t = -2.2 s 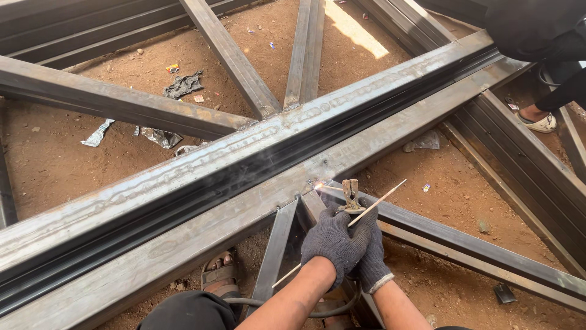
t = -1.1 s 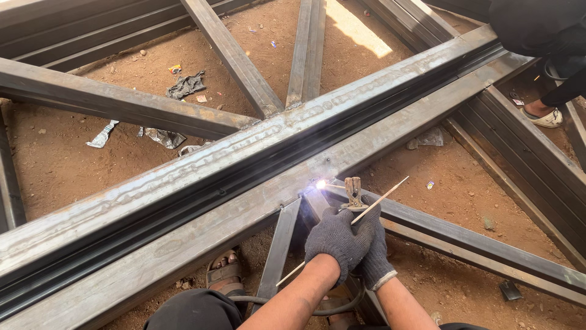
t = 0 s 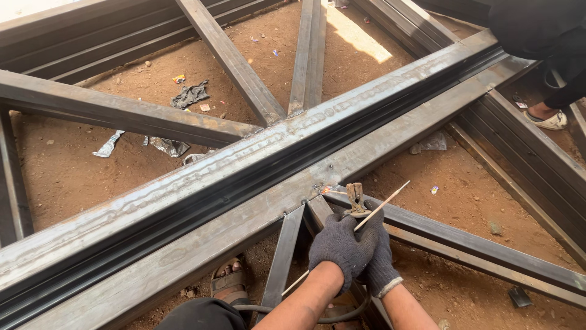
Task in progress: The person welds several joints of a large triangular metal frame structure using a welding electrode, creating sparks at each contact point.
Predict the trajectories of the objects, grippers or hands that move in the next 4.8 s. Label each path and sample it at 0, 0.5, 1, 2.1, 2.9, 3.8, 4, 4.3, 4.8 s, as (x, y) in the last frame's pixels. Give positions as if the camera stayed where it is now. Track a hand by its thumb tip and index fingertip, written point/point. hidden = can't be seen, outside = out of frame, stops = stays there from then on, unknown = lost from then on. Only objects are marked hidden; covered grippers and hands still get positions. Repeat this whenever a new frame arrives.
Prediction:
right hand: (371, 210)/(353, 215) (370, 209)/(354, 211) (372, 210)/(355, 210) (376, 207)/(362, 200) (365, 209)/(351, 209) (371, 206)/(352, 205) (373, 208)/(353, 208) (378, 203)/(360, 196) (372, 204)/(352, 204)

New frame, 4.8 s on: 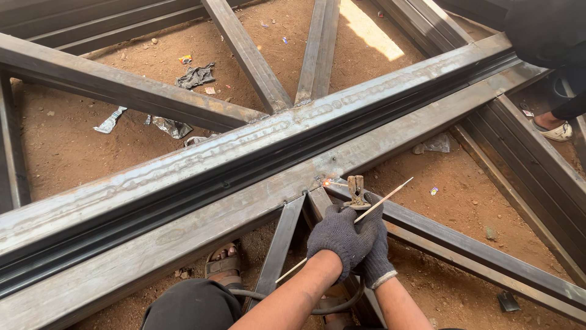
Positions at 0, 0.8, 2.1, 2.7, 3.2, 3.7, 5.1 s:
right hand: (372, 200)/(352, 199) (376, 200)/(360, 192) (376, 198)/(358, 192) (367, 201)/(355, 196) (375, 201)/(363, 193) (368, 199)/(355, 193) (358, 203)/(354, 195)

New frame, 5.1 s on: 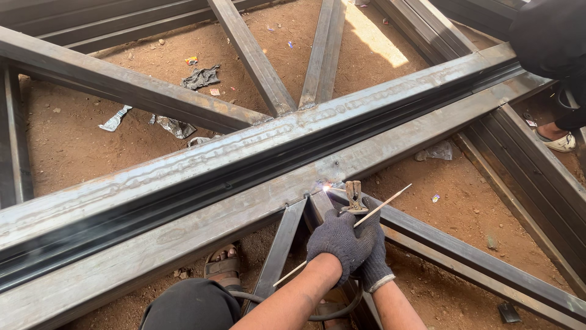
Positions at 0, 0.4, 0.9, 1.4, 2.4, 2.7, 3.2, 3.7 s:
right hand: (359, 208)/(355, 200) (369, 205)/(362, 195) (372, 204)/(357, 196) (370, 202)/(351, 200) (368, 203)/(348, 202) (373, 202)/(353, 198) (372, 204)/(350, 202) (368, 206)/(350, 203)

